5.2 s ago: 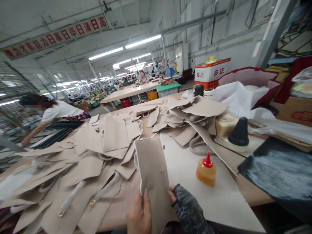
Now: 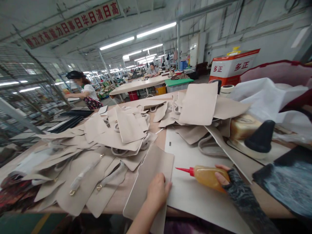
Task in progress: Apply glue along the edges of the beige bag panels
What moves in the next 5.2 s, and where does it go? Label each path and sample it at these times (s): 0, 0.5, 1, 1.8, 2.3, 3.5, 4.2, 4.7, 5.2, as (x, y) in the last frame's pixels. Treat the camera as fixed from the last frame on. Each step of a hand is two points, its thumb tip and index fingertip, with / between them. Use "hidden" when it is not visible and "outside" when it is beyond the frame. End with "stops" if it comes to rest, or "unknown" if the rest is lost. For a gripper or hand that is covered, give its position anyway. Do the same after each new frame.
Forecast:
glue bottle with red nozzle: (209, 177) (206, 178) (199, 173) (194, 162) (194, 169) (199, 211) (220, 174) (208, 166) (211, 176)
beige bag panel: (149, 182) (149, 183) (148, 181) (149, 182) (149, 184) (150, 183) (151, 183) (151, 187) (157, 186)
left hand: (168, 183)/(165, 182) (167, 185)/(166, 183) (161, 180)/(165, 183) (162, 179)/(166, 182) (162, 179)/(166, 182) (164, 180)/(167, 182) (167, 191)/(171, 190) (143, 174)/(138, 164) (143, 175)/(145, 168)
right hand: (217, 173)/(216, 167) (213, 174)/(212, 167) (206, 170)/(206, 163) (199, 159)/(199, 152) (200, 164)/(199, 158) (204, 202)/(200, 192) (225, 178)/(211, 173) (211, 174)/(213, 162) (214, 196)/(213, 191)

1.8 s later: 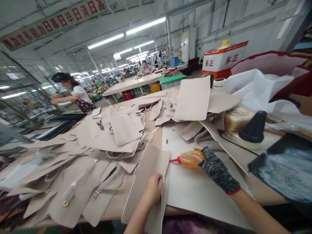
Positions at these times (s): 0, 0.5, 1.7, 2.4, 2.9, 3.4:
glue bottle with red nozzle: (191, 159) (191, 166) (199, 210) (217, 169) (206, 161) (209, 171)
beige bag panel: (147, 183) (147, 186) (149, 185) (149, 185) (149, 190) (155, 190)
left hand: (160, 179)/(165, 182) (161, 179)/(165, 182) (162, 180)/(166, 182) (166, 191)/(170, 189) (141, 176)/(135, 166) (140, 179)/(141, 171)
right hand: (196, 156)/(195, 149) (197, 161)/(196, 155) (204, 200)/(199, 189) (223, 173)/(209, 169) (209, 170)/(210, 157) (213, 192)/(211, 186)

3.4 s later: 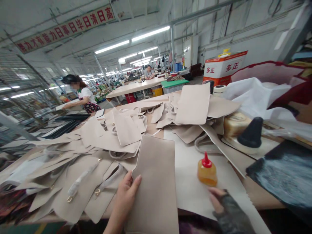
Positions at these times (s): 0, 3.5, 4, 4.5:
beige bag panel: (155, 185) (210, 109) stops
beige bag panel: (127, 129) (129, 137) (126, 150) (163, 198)
left hand: (141, 176)/(143, 169) (118, 141)/(121, 136) (96, 167)/(106, 155) (160, 154)/(166, 152)

